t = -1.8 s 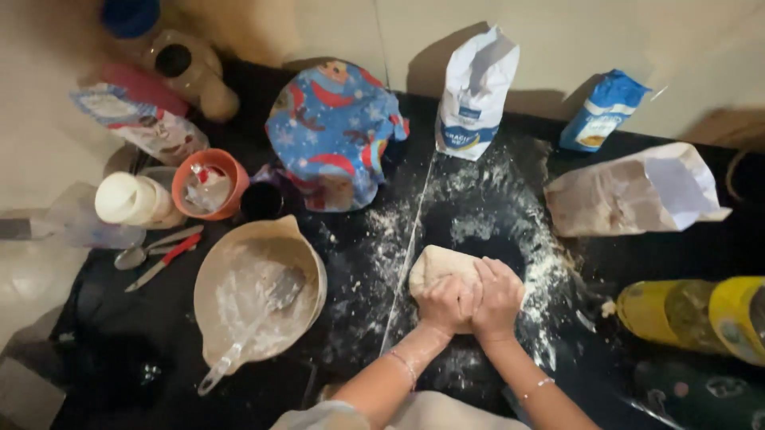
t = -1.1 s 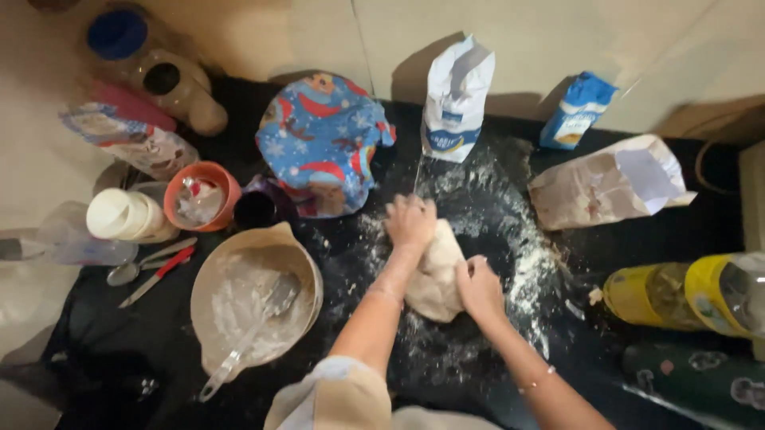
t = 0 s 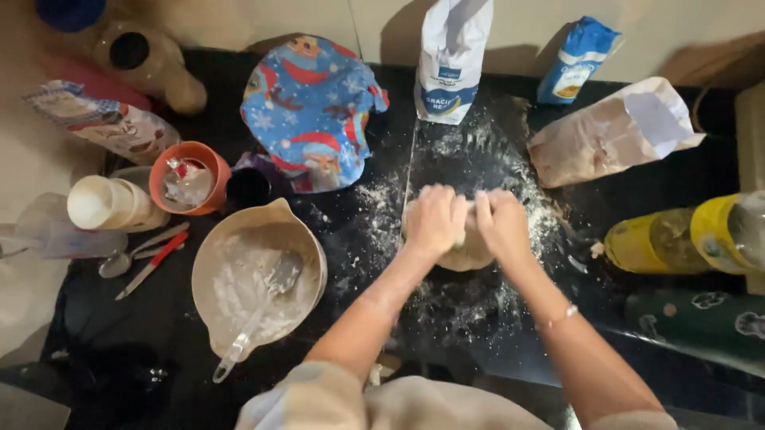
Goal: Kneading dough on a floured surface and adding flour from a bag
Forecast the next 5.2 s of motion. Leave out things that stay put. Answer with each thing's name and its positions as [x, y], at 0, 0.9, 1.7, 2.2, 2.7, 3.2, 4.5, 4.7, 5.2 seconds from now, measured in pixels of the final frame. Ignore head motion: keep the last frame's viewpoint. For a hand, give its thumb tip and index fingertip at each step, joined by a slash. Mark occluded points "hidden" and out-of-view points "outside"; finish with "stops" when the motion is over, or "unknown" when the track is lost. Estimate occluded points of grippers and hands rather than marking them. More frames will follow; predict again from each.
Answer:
pale lump of dough: [460, 236] [452, 202] [443, 252] [465, 208] [465, 237] [458, 226] [441, 236] [445, 212] [453, 215]
left hand: [462, 204]/[449, 213] [463, 167]/[453, 164] [467, 253]/[458, 256] [470, 165]/[461, 164] [482, 194]/[463, 210] [468, 218]/[460, 221] [464, 246]/[453, 255] [470, 200]/[456, 215] [471, 145]/[453, 163]
right hand: [473, 200]/[472, 214] [478, 170]/[484, 178] [466, 251]/[456, 225] [488, 169]/[485, 173] [505, 213]/[501, 201] [480, 205]/[473, 188] [467, 251]/[465, 228] [478, 208]/[475, 189] [483, 195]/[485, 203]

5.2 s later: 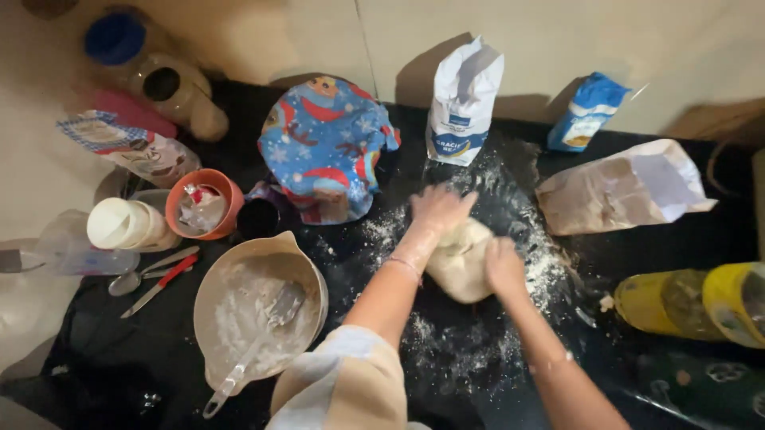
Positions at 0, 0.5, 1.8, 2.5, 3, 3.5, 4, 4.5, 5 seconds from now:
pale lump of dough: [460, 259] [454, 308] [437, 309] [466, 245] [446, 282] [453, 281] [461, 242] [462, 305] [470, 242]
left hand: [480, 193]/[462, 208] [478, 321]/[468, 321] [470, 294]/[457, 308] [473, 211]/[464, 215] [458, 225]/[447, 241] [461, 288]/[456, 294] [472, 192]/[460, 193] [472, 310]/[460, 317] [476, 235]/[464, 235]
right hand: [492, 241]/[494, 247] [466, 324]/[468, 293] [478, 298]/[472, 270] [487, 215]/[489, 215] [479, 269]/[484, 251] [465, 292]/[464, 272] [479, 203]/[481, 201] [473, 310]/[483, 310] [491, 236]/[496, 248]

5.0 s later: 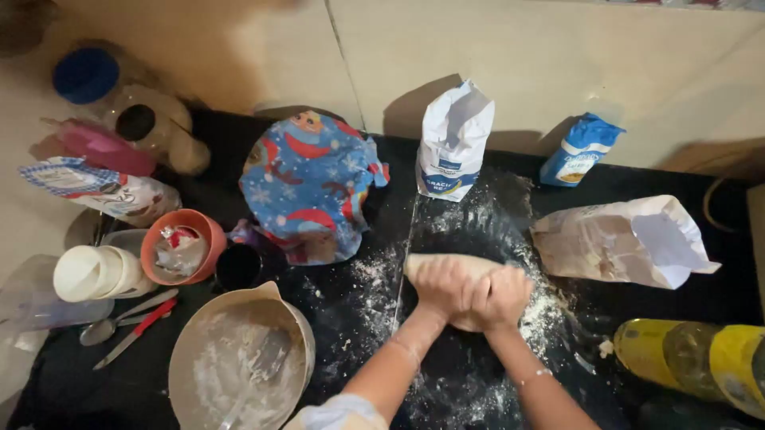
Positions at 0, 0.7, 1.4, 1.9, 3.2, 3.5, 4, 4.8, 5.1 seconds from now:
pale lump of dough: [464, 285] [443, 320] [454, 331] [457, 324] [450, 317] [457, 332] [457, 306] [478, 323] [464, 312]
left hand: [470, 280]/[457, 278] [442, 259]/[424, 262] [456, 310]/[454, 316] [466, 300]/[460, 288] [453, 381]/[464, 367] [454, 382]/[468, 351] [450, 367]/[464, 341] [462, 380]/[468, 362] [459, 397]/[458, 353]
right hand: [485, 277]/[490, 290] [476, 299]/[474, 306] [490, 341]/[482, 323] [517, 330]/[516, 313] [414, 245]/[428, 245] [440, 320]/[464, 336] [432, 274]/[449, 258] [446, 321]/[467, 330] [421, 280]/[438, 277]

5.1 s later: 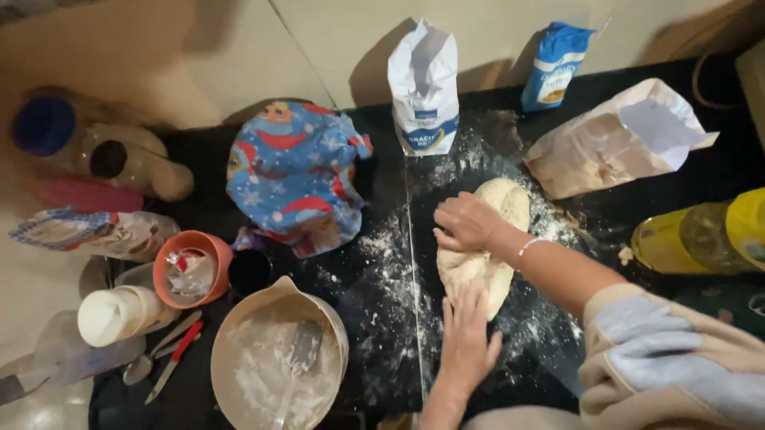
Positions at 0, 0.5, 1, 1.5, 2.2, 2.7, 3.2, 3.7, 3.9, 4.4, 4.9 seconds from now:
pale lump of dough: [483, 251] [485, 247] [483, 245] [482, 248] [474, 252] [485, 266] [480, 255] [477, 250] [495, 257] [489, 268] [473, 314]
left hand: [498, 331]/[486, 290] [491, 298]/[482, 265] [503, 300]/[480, 268] [504, 341]/[497, 291] [495, 345]/[499, 298] [497, 348]/[501, 306] [476, 334]/[486, 299] [445, 328]/[450, 311] [465, 283]/[449, 258] [489, 290]/[460, 265] [489, 322]/[468, 288]
right hand: [432, 231]/[449, 225] [480, 188]/[491, 194] [460, 191]/[470, 199] [449, 173]/[463, 191] [438, 210]/[444, 212] [440, 238]/[461, 242] [432, 233]/[448, 243] [427, 210]/[443, 224] [485, 264]/[496, 272] [524, 227]/[509, 219] [509, 311]/[505, 322]

